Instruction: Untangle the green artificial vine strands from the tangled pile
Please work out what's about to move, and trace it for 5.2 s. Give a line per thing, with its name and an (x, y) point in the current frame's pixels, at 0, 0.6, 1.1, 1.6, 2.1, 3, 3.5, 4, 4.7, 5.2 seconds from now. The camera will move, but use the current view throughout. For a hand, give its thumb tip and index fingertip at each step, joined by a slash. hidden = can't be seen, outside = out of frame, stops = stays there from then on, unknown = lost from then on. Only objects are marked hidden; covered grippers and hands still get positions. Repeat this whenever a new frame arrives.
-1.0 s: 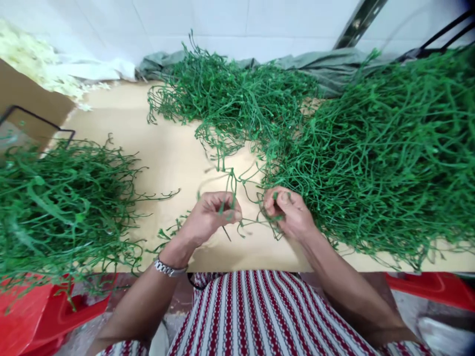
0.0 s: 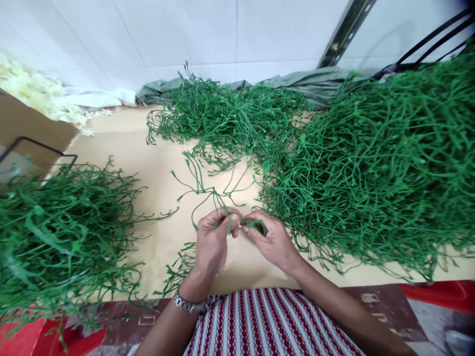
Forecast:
branched green artificial vine strand: (217, 203) (218, 208) (230, 214) (240, 216) (246, 211) (249, 216) (248, 224) (249, 227) (250, 266) (249, 248)
small bunch of green plastic pieces: (256, 226) (262, 243) (335, 203) (362, 186) (282, 217) (268, 225) (265, 227) (265, 224) (276, 249) (343, 239)
left hand: (240, 216)/(238, 221) (236, 216)/(229, 227) (234, 217)/(233, 233) (234, 220)/(241, 224) (234, 217)/(245, 203) (251, 219)/(255, 217) (248, 221)/(255, 228) (250, 221)/(252, 229) (257, 252)/(244, 261) unknown
right hand: (244, 227)/(242, 226) (251, 251)/(250, 261) (312, 200)/(301, 200) (326, 188)/(316, 174) (265, 219)/(269, 220) (253, 235)/(253, 212) (260, 225)/(257, 227) (250, 231)/(255, 225) (265, 258)/(275, 260) (304, 261)/(322, 276)

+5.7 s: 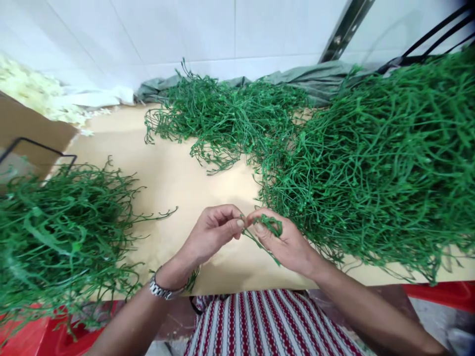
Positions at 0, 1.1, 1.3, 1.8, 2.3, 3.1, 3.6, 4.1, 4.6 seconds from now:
branched green artificial vine strand: (245, 231) (211, 236) (208, 230) (202, 245) (202, 236) (225, 238) stops
small bunch of green plastic pieces: (269, 224) (266, 229) (273, 225) (250, 206) (250, 189) (248, 212) (248, 209) (243, 213) (241, 212)
left hand: (248, 220)/(245, 230) (220, 193)/(217, 199) (224, 191)/(222, 195) (229, 193)/(233, 187) (206, 219)/(203, 232) (226, 215)/(225, 228) (229, 224)/(228, 224) (226, 222)/(224, 228) (225, 224)/(223, 229)
right hand: (254, 225)/(248, 227) (251, 234)/(246, 245) (252, 223)/(250, 232) (229, 208)/(232, 213) (231, 194)/(231, 180) (231, 221)/(234, 218) (234, 221)/(235, 219) (225, 228)/(229, 219) (227, 224)/(229, 219)

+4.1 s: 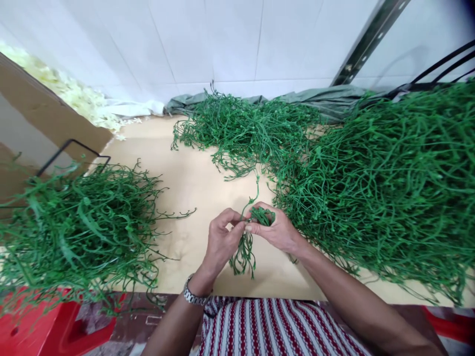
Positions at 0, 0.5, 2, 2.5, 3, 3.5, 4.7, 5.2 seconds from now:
branched green artificial vine strand: (244, 240) (244, 240) (248, 240) (244, 244) (232, 263) (243, 235) (238, 244) (242, 247)
small bunch of green plastic pieces: (262, 216) (260, 215) (263, 220) (261, 224) (282, 260) (273, 219) (261, 228) (264, 225)
left hand: (246, 223)/(244, 228) (245, 224)/(243, 229) (246, 229)/(245, 233) (249, 228)/(246, 232) (254, 257)/(238, 270) (250, 219)/(247, 225) (244, 222)/(238, 222) (245, 220)/(239, 222)
right hand: (245, 228)/(248, 221) (247, 224)/(248, 220) (255, 234)/(257, 234) (252, 230)/(248, 229) (277, 260)/(272, 274) (257, 225)/(264, 227) (246, 233)/(248, 241) (251, 234)/(254, 240)

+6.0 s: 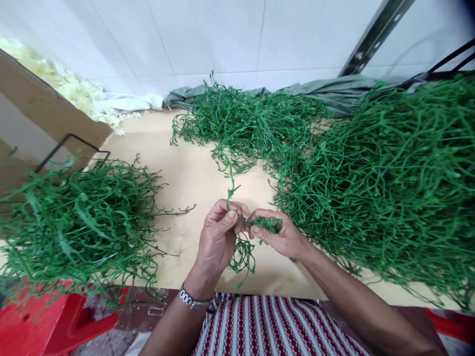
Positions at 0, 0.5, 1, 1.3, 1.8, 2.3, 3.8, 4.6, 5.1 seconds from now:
branched green artificial vine strand: (240, 237) (237, 242) (237, 245) (241, 237) (254, 231) (245, 236) (239, 231) (245, 226) (240, 231)
small bunch of green plastic pieces: (267, 224) (267, 224) (266, 227) (267, 233) (270, 235) (273, 225) (294, 228) (260, 221) (260, 223)
left hand: (241, 213)/(236, 216) (246, 215)/(244, 220) (247, 230)/(248, 229) (251, 234)/(247, 243) (249, 246)/(250, 256) (253, 235)/(255, 237) (231, 205)/(233, 211) (244, 210)/(245, 210) (235, 213)/(235, 212)
right hand: (250, 227)/(251, 233) (251, 228)/(249, 229) (258, 229)/(253, 231) (266, 233)/(255, 235) (258, 247)/(266, 249) (255, 232)/(255, 233) (271, 232)/(269, 239) (245, 231)/(244, 230) (240, 229)/(244, 228)

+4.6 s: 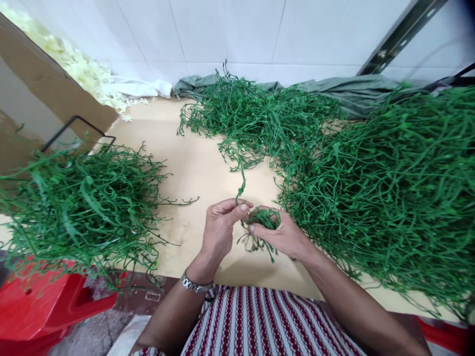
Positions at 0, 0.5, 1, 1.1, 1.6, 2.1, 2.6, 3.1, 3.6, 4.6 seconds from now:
branched green artificial vine strand: (249, 222) (244, 227) (243, 235) (243, 236) (245, 236) (247, 228) (251, 231) (241, 219) (249, 230) (246, 205)
small bunch of green plastic pieces: (264, 219) (265, 220) (259, 224) (258, 224) (263, 234) (267, 222) (270, 223) (292, 207) (264, 222) (273, 217)
left hand: (250, 206)/(250, 206) (241, 209)/(240, 207) (242, 206)/(242, 209) (243, 206)/(242, 210) (244, 203)/(240, 208) (254, 202)/(253, 207) (255, 206)/(251, 212) (243, 200)/(242, 206) (254, 204)/(252, 209) (245, 187)/(248, 189)
right hand: (249, 227)/(247, 226) (244, 224)/(247, 224) (247, 228)/(244, 229) (249, 229)/(243, 229) (256, 237)/(250, 239) (252, 224)/(249, 226) (253, 226)/(254, 234) (268, 209)/(267, 219) (250, 225)/(251, 228) (255, 219)/(255, 213)

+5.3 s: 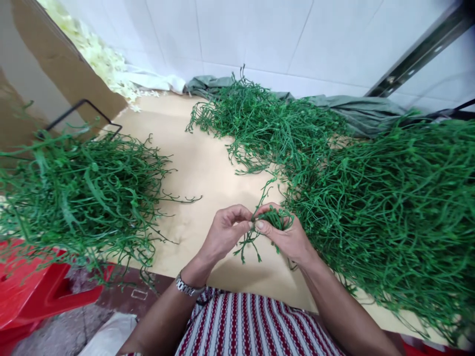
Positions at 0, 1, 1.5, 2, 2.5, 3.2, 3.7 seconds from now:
branched green artificial vine strand: (251, 229) (249, 234) (250, 238) (247, 231) (244, 232) (244, 218) (250, 215)
small bunch of green plastic pieces: (275, 219) (266, 228) (265, 242) (270, 220) (267, 226) (310, 223) (270, 218)
left hand: (255, 224)/(252, 224) (248, 228)/(251, 230) (251, 240)/(244, 250) (254, 222)/(251, 227) (256, 218)/(249, 220) (252, 205)/(247, 210) (256, 206)/(253, 212)
right hand: (254, 224)/(257, 219) (258, 231)/(259, 232) (270, 247)/(267, 250) (255, 227)/(254, 230) (250, 235)/(249, 239) (284, 224)/(284, 229) (248, 225)/(253, 213)

